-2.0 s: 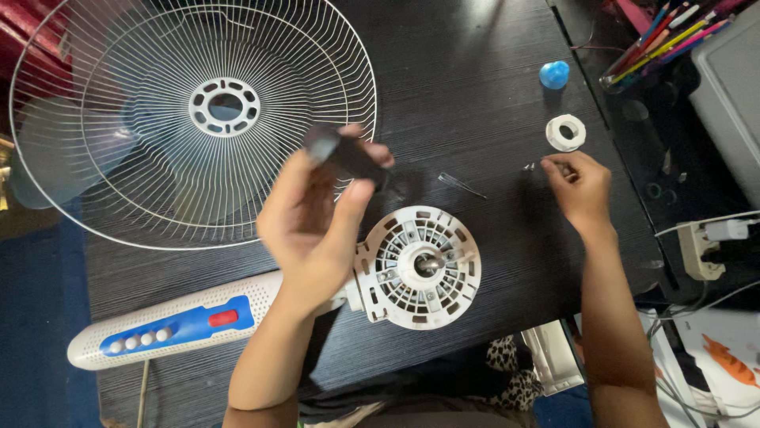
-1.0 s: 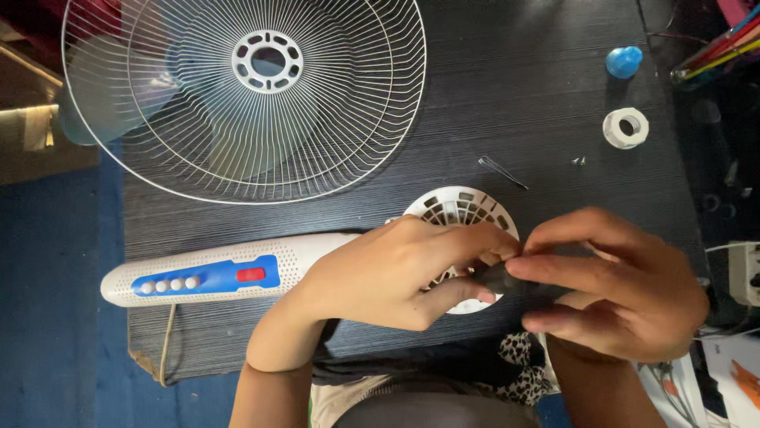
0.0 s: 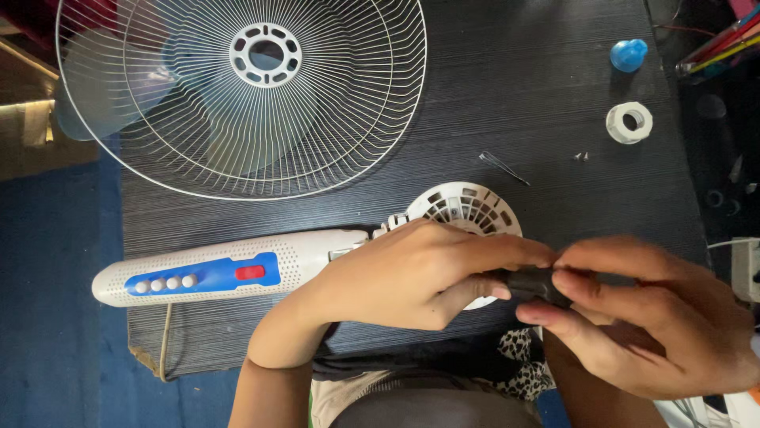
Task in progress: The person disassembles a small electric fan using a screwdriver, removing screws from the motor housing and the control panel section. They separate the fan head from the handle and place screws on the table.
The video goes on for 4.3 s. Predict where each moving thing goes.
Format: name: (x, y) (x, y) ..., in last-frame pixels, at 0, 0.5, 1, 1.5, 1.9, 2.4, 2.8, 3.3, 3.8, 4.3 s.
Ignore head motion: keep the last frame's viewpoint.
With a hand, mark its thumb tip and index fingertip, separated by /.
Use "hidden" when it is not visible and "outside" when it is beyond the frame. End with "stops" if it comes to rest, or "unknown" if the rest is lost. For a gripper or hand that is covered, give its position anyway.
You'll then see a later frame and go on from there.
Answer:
black-handled screwdriver: (525, 285) (511, 300) (522, 303) (515, 299) (516, 288) (511, 299) (514, 283) (534, 293) (394, 211) (381, 224)
left hand: (502, 296)/(545, 262) (508, 318)/(533, 254) (518, 326)/(534, 274) (497, 321)/(515, 281) (506, 305)/(525, 268) (518, 338)/(513, 277) (499, 307)/(513, 274) (517, 311)/(521, 261) (460, 214)/(409, 234) (450, 216)/(402, 241)
right hand: (550, 334)/(568, 287) (546, 340)/(544, 311) (555, 363)/(544, 307) (559, 330)/(548, 299) (576, 316)/(553, 303) (561, 334)/(550, 325) (571, 310)/(554, 310) (567, 329)/(574, 281) (471, 279)/(478, 266) (485, 281)/(471, 260)

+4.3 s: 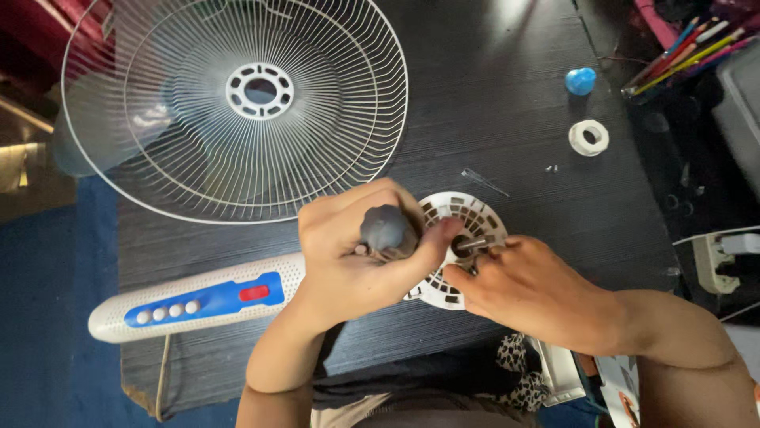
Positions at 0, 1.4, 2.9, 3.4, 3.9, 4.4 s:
black-handled screwdriver: (387, 233) (403, 221) (431, 226) (424, 240) (444, 241) (460, 240)
left hand: (448, 222)/(408, 246) (461, 226)/(425, 238) (457, 249)/(410, 247) (459, 257)/(445, 226) (471, 260)/(455, 218) (457, 268)/(457, 232)
right hand: (478, 290)/(463, 270) (556, 168)/(562, 168) (607, 240)/(578, 221) (539, 258)/(530, 230) (456, 273)/(461, 221) (450, 255)/(485, 212)

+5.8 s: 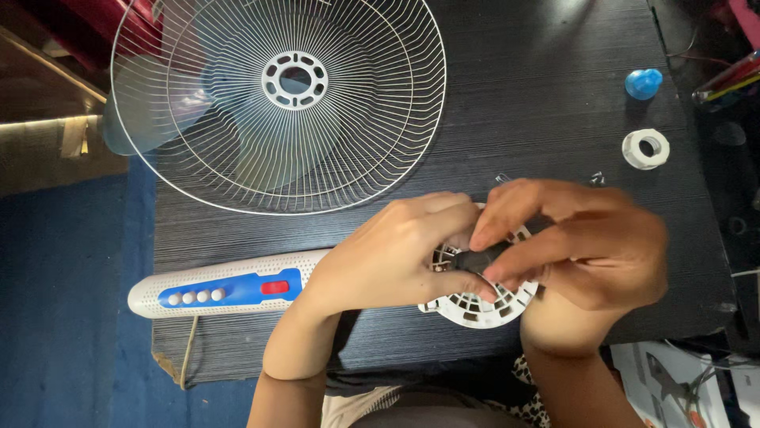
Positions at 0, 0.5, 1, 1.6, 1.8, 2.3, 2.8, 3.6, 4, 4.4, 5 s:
black-handled screwdriver: (477, 260) (468, 268) (462, 269) (473, 261) (473, 269) (475, 280) (485, 265) (466, 271) (472, 263) (538, 225) hidden
white fan body with motor and blue control panel: (309, 273) (309, 273) (309, 273) (309, 273) (309, 273) (309, 273) (367, 284) (333, 269) (332, 268) (323, 269) (315, 273)
left hand: (481, 294)/(460, 249) (482, 308)/(483, 258) (488, 313)/(487, 250) (487, 300)/(492, 255) (486, 308)/(490, 246) (489, 318)/(507, 262) (421, 233)/(402, 265) (399, 253)/(388, 300) (404, 251)/(371, 299) (407, 250)/(374, 299) (404, 248)/(379, 298)
right hand: (514, 264)/(504, 257) (503, 286)/(502, 268) (482, 280)/(476, 258) (499, 288)/(504, 258) (536, 285)/(531, 268) (541, 315)/(519, 297) (515, 275)/(501, 239) (516, 260)/(487, 260) (510, 258)/(494, 240) (486, 272)/(484, 246) (449, 268)/(449, 258)

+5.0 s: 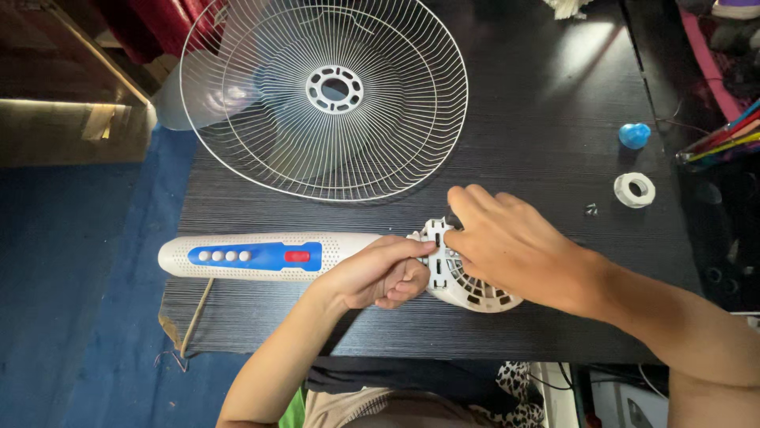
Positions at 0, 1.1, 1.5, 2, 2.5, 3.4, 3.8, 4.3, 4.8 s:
black-handled screwdriver: hidden (627, 155) (626, 154) (624, 153) (534, 249) (557, 250) (519, 271) (522, 266) (515, 269)
white fan body with motor and blue control panel: (347, 251) (370, 246) (370, 246) (371, 247) (371, 244) (399, 225) stops
small silver screw: hidden (596, 188) (575, 201) (579, 205) (584, 211) stops
left hand: (430, 239)/(402, 280) (340, 240)/(364, 236) (328, 246)/(350, 245) (370, 277)/(368, 234) (382, 271)/(380, 216) (417, 250)/(405, 191) (418, 247)/(413, 192) stops
right hand: (468, 260)/(470, 250) (597, 194)/(605, 185) (579, 202)/(588, 196) (575, 185)/(578, 174) (485, 303)/(508, 230) (555, 252)/(576, 216) (536, 268)/(553, 254) (551, 272)/(554, 284) (541, 273)/(542, 285)

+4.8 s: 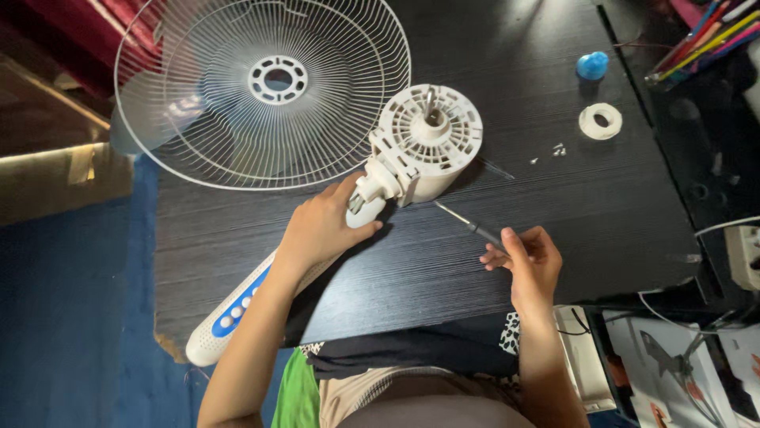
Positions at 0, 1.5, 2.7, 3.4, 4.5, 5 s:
black-handled screwdriver: (481, 232) (409, 237) (392, 231) (400, 239) (404, 248) (407, 264)
white fan body with motor and blue control panel: (359, 209) (356, 207) (355, 209) (356, 210) (338, 221) (338, 221)
left hand: (377, 229)/(362, 171) (376, 229)/(347, 184) (374, 231)/(344, 186) (373, 234)/(344, 191) (405, 253)/(414, 251) (399, 250)/(405, 242)
right hand: (506, 231)/(511, 242) (410, 248)/(406, 232) (396, 240)/(389, 230) (397, 249)/(393, 230) (423, 272)/(426, 245) (417, 296)/(431, 274)

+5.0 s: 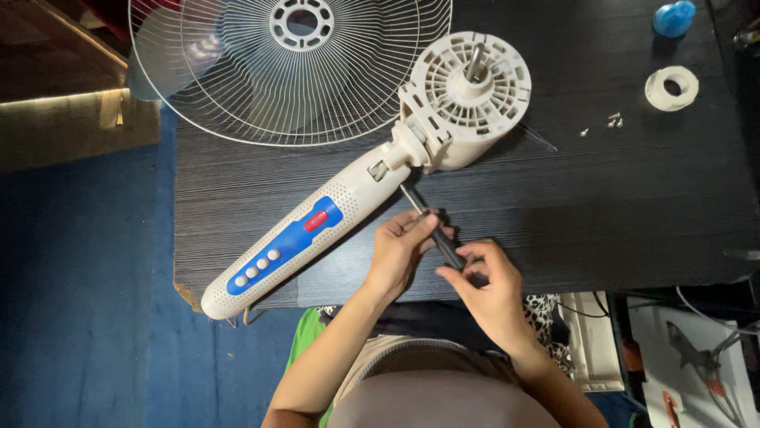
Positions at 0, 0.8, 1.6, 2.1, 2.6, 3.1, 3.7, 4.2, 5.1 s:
left hand: (430, 219)/(438, 209) (429, 230)/(437, 203) (423, 227)/(431, 203) (421, 224)/(425, 207) (425, 226)/(419, 195) (423, 227)/(420, 198) (426, 226)/(415, 194) (437, 232)/(422, 191) (439, 231)/(432, 191)
right hand: (445, 270)/(463, 248) (451, 263)/(456, 235) (448, 264)/(452, 237) (452, 264)/(457, 233) (451, 262)/(454, 233) (454, 263)/(456, 236) (448, 273)/(458, 251) (453, 272)/(466, 243) (455, 275)/(462, 241)

